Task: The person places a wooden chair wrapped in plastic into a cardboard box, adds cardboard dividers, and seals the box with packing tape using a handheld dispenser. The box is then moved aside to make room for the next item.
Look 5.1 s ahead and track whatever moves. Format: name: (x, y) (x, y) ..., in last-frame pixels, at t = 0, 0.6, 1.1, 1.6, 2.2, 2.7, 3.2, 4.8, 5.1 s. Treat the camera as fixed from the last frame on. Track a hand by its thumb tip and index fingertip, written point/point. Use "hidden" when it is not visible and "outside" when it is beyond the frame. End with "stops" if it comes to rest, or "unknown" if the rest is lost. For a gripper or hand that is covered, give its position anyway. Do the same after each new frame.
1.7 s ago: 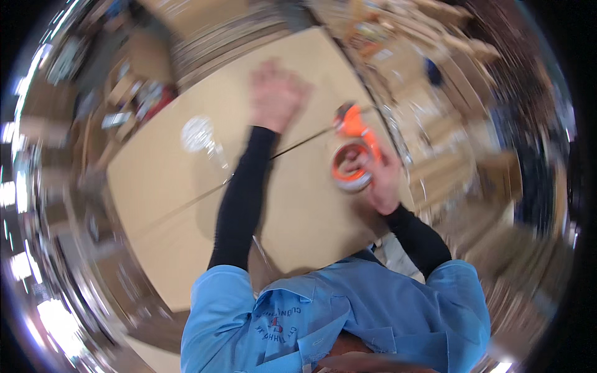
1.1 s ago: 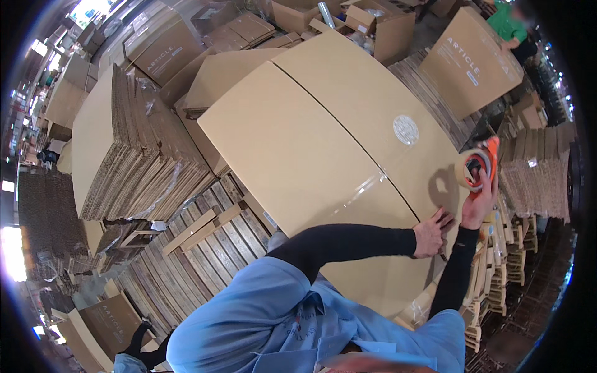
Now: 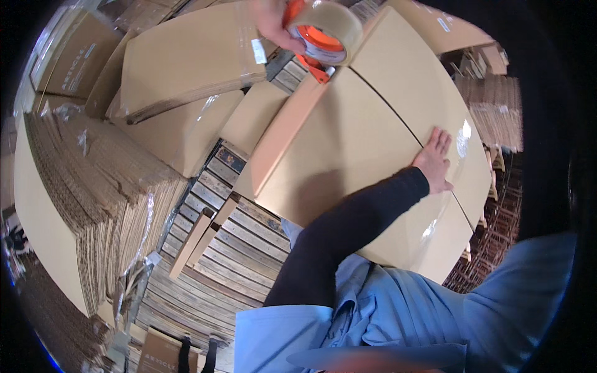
orange tape dispenser: (320, 37) (475, 178) (483, 226) (461, 219) (454, 206) (492, 187) (509, 210) (497, 200) (497, 198)
left hand: (449, 187)/(448, 156) (427, 220)/(433, 201) (456, 219)/(458, 186) (454, 229)/(454, 207) (452, 232)/(455, 214) (485, 218)/(483, 205) (501, 160)/(502, 138) (500, 192)/(504, 193) (502, 181)/(502, 179)
right hand: (316, 63)/(320, 60) (479, 194)/(479, 178) (485, 236)/(487, 228) (461, 229)/(467, 224) (445, 217)/(444, 214) (492, 187)/(495, 181) (508, 213)/(511, 204) (503, 204)/(500, 193) (502, 201)/(497, 189)

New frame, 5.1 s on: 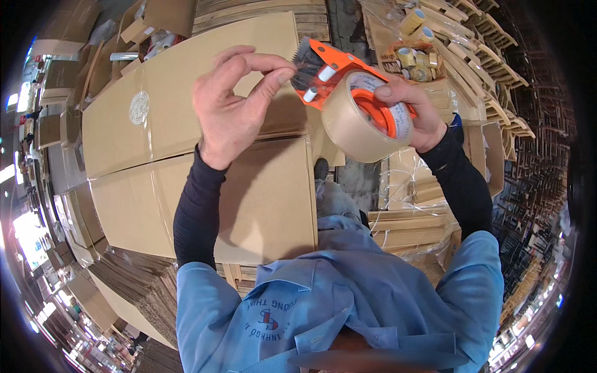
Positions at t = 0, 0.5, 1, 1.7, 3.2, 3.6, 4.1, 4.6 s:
orange tape dispenser: (354, 99) (225, 64) (347, 69) (382, 106) (375, 124) (278, 127) (270, 110) (293, 105)
left hand: (283, 75)/(275, 74) (98, 99)/(104, 90) (319, 112)/(309, 71) (360, 205)/(341, 202) (303, 63)/(313, 80) (250, 89)/(240, 95) (269, 74)/(262, 78) (286, 73)/(276, 71)
right hand: (384, 90)/(343, 75) (238, 56)/(224, 49) (368, 77)/(350, 70) (387, 109)/(380, 98) (383, 148)/(377, 123) (301, 171)/(277, 142) (291, 153)/(270, 126) (311, 143)/(292, 114)

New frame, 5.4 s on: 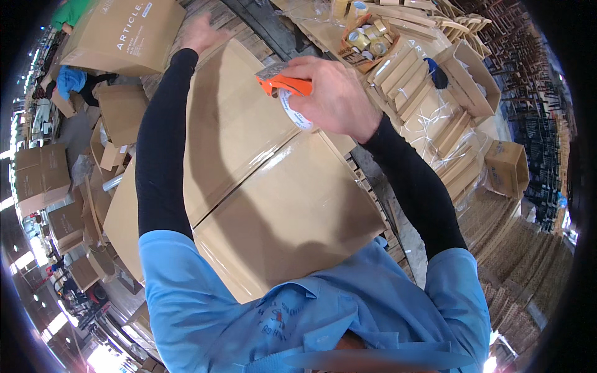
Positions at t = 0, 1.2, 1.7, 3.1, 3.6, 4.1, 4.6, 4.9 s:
orange tape dispenser: (289, 91) (439, 240) (296, 24) (110, 234) (129, 200) (108, 200) (99, 227) (130, 244)
left hand: (225, 23)/(215, 14) (376, 220)/(380, 208) (349, 226)/(346, 217) (175, 261)/(164, 250) (166, 237)/(152, 227) (135, 215)/(121, 203) (104, 219)/(109, 209) (122, 229)/(127, 229)
right hand: (297, 99)/(287, 81) (434, 240)/(421, 231) (303, 25)/outside (111, 241)/(113, 231) (130, 207)/(132, 201) (109, 205)/(111, 198) (109, 227)/(96, 229) (148, 251)/(126, 245)

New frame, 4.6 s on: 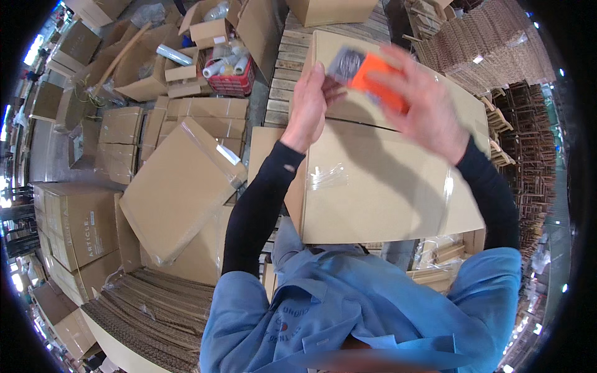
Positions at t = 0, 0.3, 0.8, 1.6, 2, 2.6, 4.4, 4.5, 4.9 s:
orange tape dispenser: (368, 76) (370, 141) (339, 153) (313, 76) (309, 68) (294, 242) (421, 208) (416, 200) (390, 184)
large Article cardboard box: (392, 145) (392, 145) (392, 145) (392, 145) (392, 145) (392, 145) (363, 123) (358, 106) (372, 113)
left hand: (321, 69)/(334, 71) (334, 109)/(340, 116) (315, 110)/(322, 110) (315, 28)/(309, 29) outside (323, 20)/(312, 7) (303, 13)/(300, 7) (302, 4)/(304, 6) (377, 36)/(372, 23)
right hand: (387, 99)/(375, 74) (380, 172)/(380, 139) (331, 197)/(354, 134) (291, 92)/(326, 68) (283, 80)/(315, 62) (266, 273)/(293, 239) (416, 213)/(422, 204) (412, 203)/(417, 197) (381, 188)/(384, 185)

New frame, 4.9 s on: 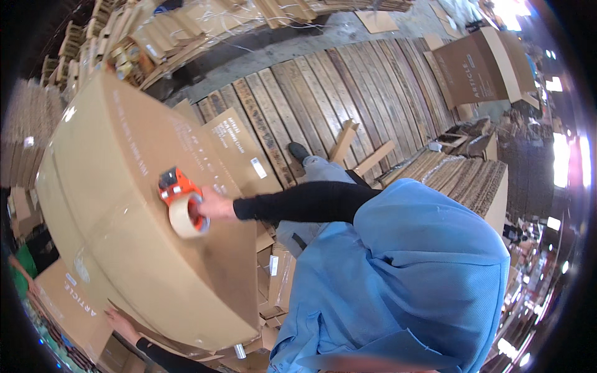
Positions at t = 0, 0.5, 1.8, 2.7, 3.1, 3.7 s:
orange tape dispenser: (184, 203) (381, 159) (171, 105) (294, 3) (269, 12) (322, 16)
large Article cardboard box: (145, 219) (206, 158) (138, 212) (266, 36) (336, 56) (524, 51)
left hand: (108, 304)/(103, 308) (119, 256)/(104, 259) (81, 300)/(81, 306) (155, 233)/(154, 271) (317, 100)/(326, 117) (365, 99)/(367, 110)
right hand: (195, 212)/(191, 207) (374, 167)/(372, 164) (170, 116)/(155, 118) (295, 6)/(278, 11) (271, 11)/(261, 15) (324, 18)/(320, 23)

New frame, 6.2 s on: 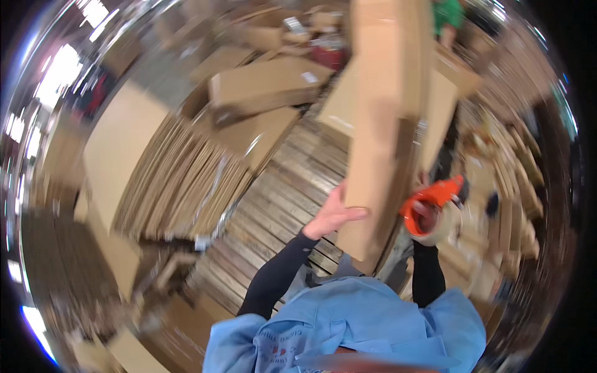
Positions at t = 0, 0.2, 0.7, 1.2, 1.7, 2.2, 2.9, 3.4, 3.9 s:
orange tape dispenser: (433, 209) (451, 225) (543, 206) (477, 94) (493, 125) hidden hidden outside outside
pair of long folded cardboard dividers: (384, 140) (410, 138) (490, 166) (445, 107) (458, 121) (437, 66) hidden hidden hidden
left hand: (371, 211)/(369, 177) (376, 212)/(380, 175) (525, 156)/(507, 119) (426, 49)/(437, 74) (438, 84)/(435, 110) (403, 86)/(396, 93) outside unknown
right hand: (419, 198)/(419, 180) (432, 219)/(434, 200) (534, 196)/(536, 173) (475, 88)/(462, 84) (471, 143)/(482, 121) (399, 75)/(394, 57) (129, 298)/(119, 290) outside unknown

